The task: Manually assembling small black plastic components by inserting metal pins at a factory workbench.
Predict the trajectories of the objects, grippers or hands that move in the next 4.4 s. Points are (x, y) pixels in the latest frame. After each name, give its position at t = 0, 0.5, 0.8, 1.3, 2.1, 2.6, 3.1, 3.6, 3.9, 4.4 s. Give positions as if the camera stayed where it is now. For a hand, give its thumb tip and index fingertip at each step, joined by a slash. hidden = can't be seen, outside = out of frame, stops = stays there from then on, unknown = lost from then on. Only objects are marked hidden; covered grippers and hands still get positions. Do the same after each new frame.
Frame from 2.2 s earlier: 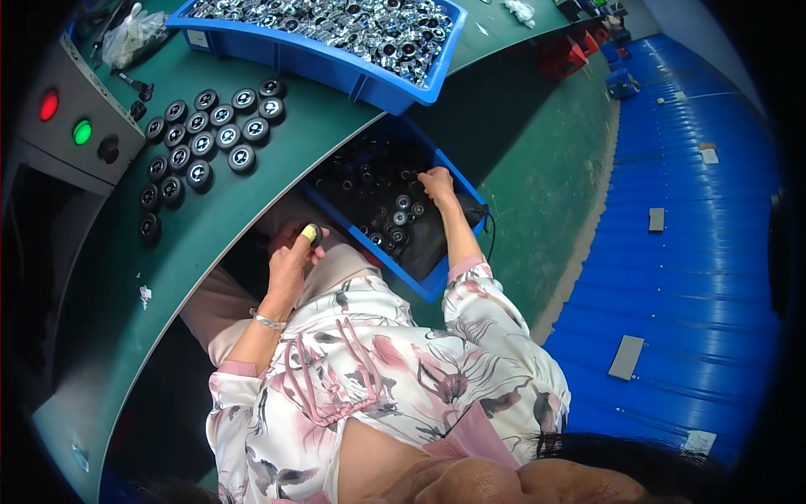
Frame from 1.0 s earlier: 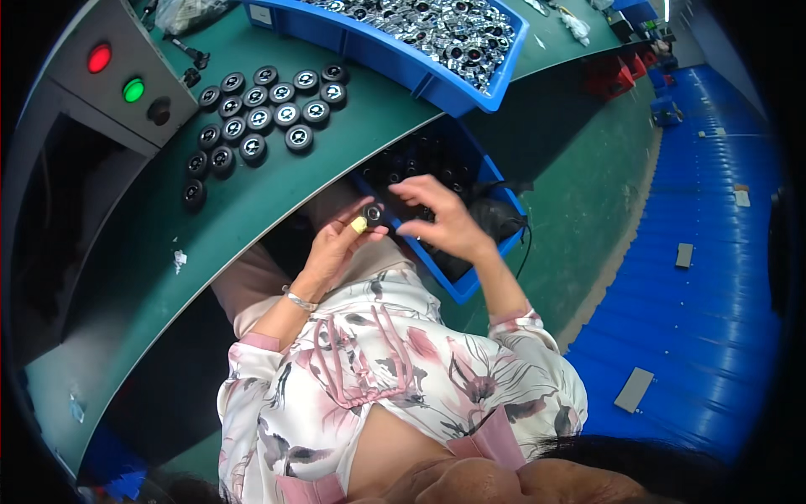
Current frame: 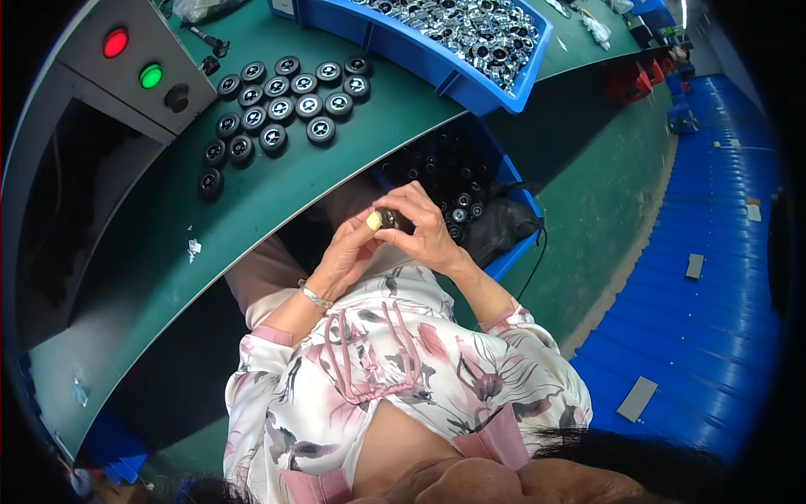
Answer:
black plastic wheel with metal hub: (388, 219) (405, 209) hidden hidden hidden hidden hidden hidden hidden hidden
black plastic wheel with metal hub: hidden hidden hidden hidden (387, 216) (388, 219) (409, 206) hidden hidden hidden
black plastic wheel with metal hub: (321, 130) (321, 130) (321, 130) (321, 130) (321, 130) (321, 130) (321, 130) (321, 130) (330, 151) (374, 226)
left hand: (377, 217)/(390, 208) (381, 213)/(396, 211) (371, 214)/(382, 214) (365, 220)/(372, 213) (374, 210)/(386, 210) (374, 215)/(386, 212) (381, 209)/(404, 216) (384, 213)/(392, 204) (355, 204)/(372, 195) (356, 220)/(377, 217)
right hand: (382, 234)/(383, 206) (399, 218)/(404, 194) (456, 168)/(462, 153) (426, 152)/(429, 133) (389, 230)/(393, 203) (386, 233)/(389, 205) (407, 217)/(413, 192) (319, 140)/(344, 118) (327, 166)/(335, 138) (370, 244)/(371, 210)

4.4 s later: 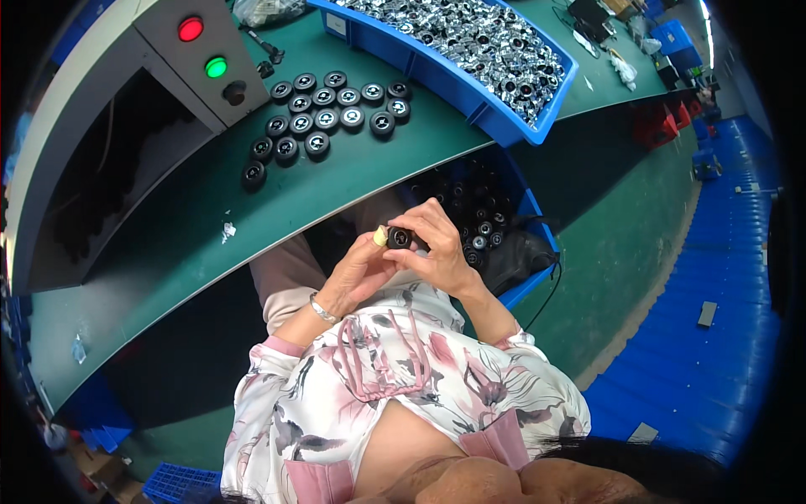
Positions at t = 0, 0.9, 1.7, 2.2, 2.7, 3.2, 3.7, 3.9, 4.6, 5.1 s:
black plastic wheel with metal hub: (398, 237) (400, 237) (396, 233) (375, 242) (364, 247) (353, 249) stops
left hand: (382, 231)/(402, 231) (384, 231)/(397, 231) (396, 239)/(394, 229) (378, 251)/(370, 229) (361, 262)/(345, 230) (352, 250)/(359, 232) (363, 248)/(365, 234) (363, 250)/(361, 237) (366, 249)/(357, 235) (368, 259)/(356, 242)
right hand: (392, 255)/(397, 223) (391, 252)/(397, 225) (400, 243)/(392, 220) (388, 251)/(377, 225) (364, 257)/(360, 230) (362, 262)/(351, 234) (371, 250)/(360, 231) (369, 250)/(358, 229) (369, 251)/(361, 229) (363, 253)/(363, 233)

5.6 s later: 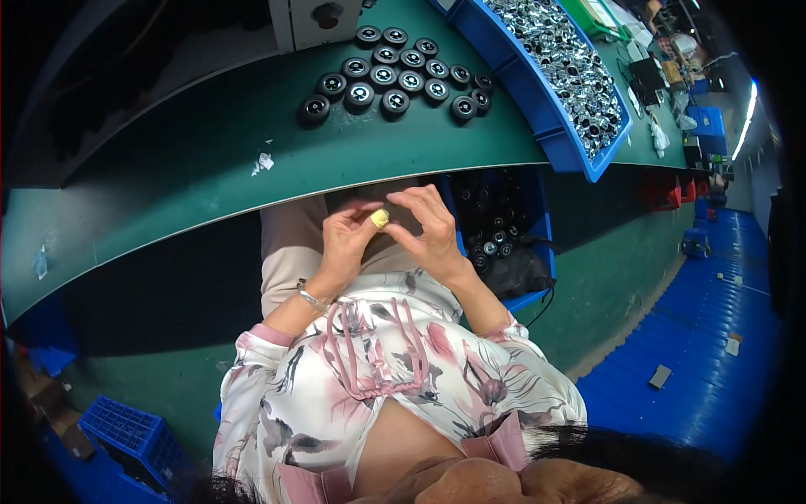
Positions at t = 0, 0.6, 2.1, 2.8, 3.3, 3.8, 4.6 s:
left hand: (382, 216)/(383, 204) (380, 214)/(389, 214) (383, 210)/(398, 215) (389, 216)/(396, 215) (402, 223)/(402, 214) (396, 226)/(389, 199) (389, 215)/(399, 215)
right hand: (395, 226)/(397, 199) (390, 224)/(396, 209) (395, 227)/(404, 208) (403, 230)/(404, 206) (407, 229)/(410, 206) (417, 221)/(415, 196) (408, 220)/(407, 212)

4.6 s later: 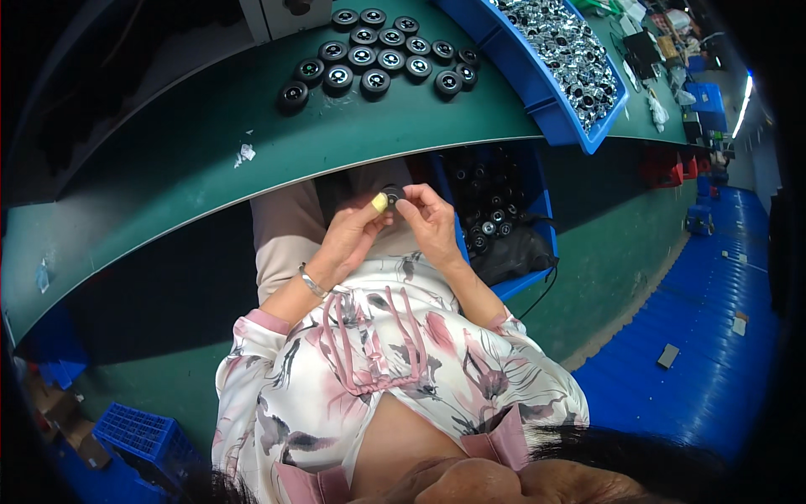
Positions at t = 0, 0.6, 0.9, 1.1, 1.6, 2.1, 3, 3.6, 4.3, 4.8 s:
right hand: (401, 202)/(400, 194) (397, 204)/(393, 200) (401, 204)/(396, 197) (402, 204)/(398, 200) (400, 204)/(400, 199) (398, 211)/(397, 189) (389, 214)/(387, 186) (389, 210)/(394, 180) (384, 215)/(391, 190) (384, 216)/(392, 190)

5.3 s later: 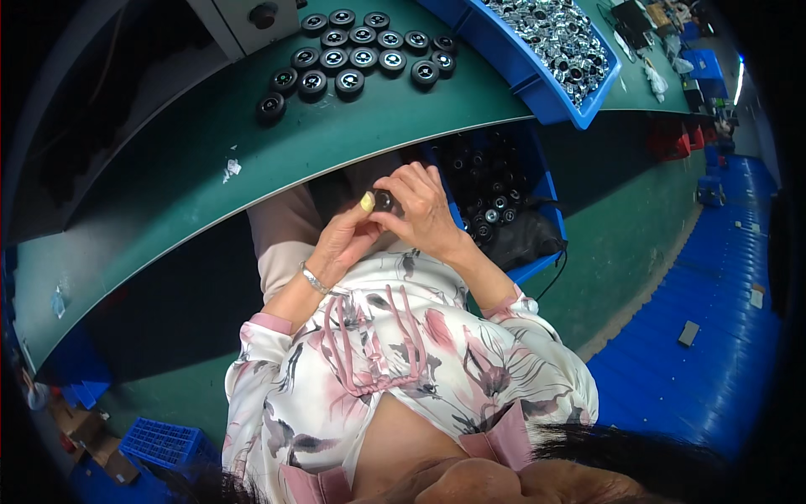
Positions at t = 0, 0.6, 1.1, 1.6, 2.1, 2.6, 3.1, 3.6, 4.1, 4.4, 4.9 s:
black plastic wheel with metal hub: (382, 200) (384, 199) (385, 205) (389, 201) (394, 203) (392, 202) (380, 193) (369, 194) (382, 207) (391, 217) (387, 205)
left hand: (365, 195)/(380, 193) (367, 197)/(381, 193) (369, 196)/(376, 196) (388, 207)/(388, 196) (397, 210)/(390, 193) (395, 208)/(387, 195) (378, 198)/(381, 194) (356, 190)/(371, 188) (378, 207)/(390, 197) (392, 222)/(401, 209) (381, 207)/(392, 212)
right hand: (381, 214)/(385, 187) (382, 213)/(387, 187) (381, 218)/(388, 190) (397, 212)/(391, 188) (396, 211)/(392, 188) (396, 210)/(391, 187) (387, 212)/(385, 179) (386, 211)/(388, 175) (392, 207)/(385, 187) (403, 223)/(394, 203) (390, 212)/(397, 199)

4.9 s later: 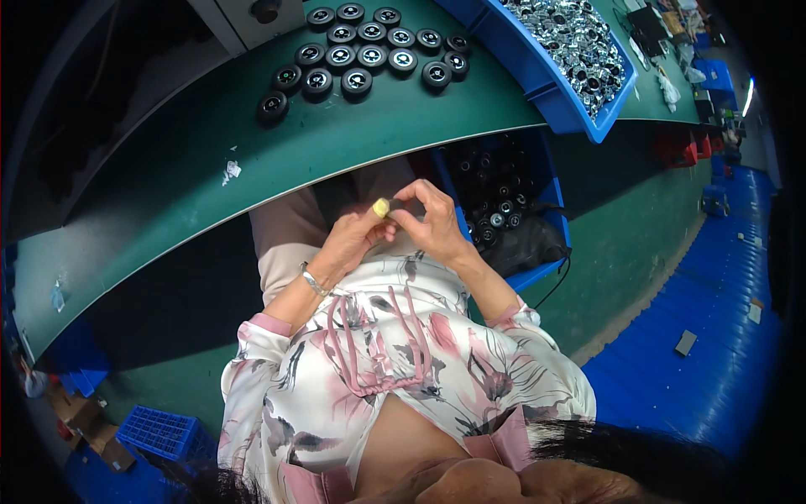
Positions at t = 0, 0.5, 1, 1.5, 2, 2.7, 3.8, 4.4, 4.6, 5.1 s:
black plastic wheel with metal hub: (392, 208) (385, 198) (384, 199) (381, 200) (385, 193) (377, 207) (359, 213) (357, 208) stops
left hand: (385, 210)/(397, 215) (374, 201)/(377, 197) (372, 200)/(379, 195) (367, 202)/(370, 188) (378, 208)/(381, 195) (376, 210)/(376, 203) (360, 215)/(358, 210) stops
right hand: (395, 216)/(402, 203) (393, 204)/(395, 195) (393, 201)/(394, 199) (392, 196)/(384, 194) (397, 198)/(403, 189) (387, 213)/(389, 201) (369, 214)/(371, 205) stops

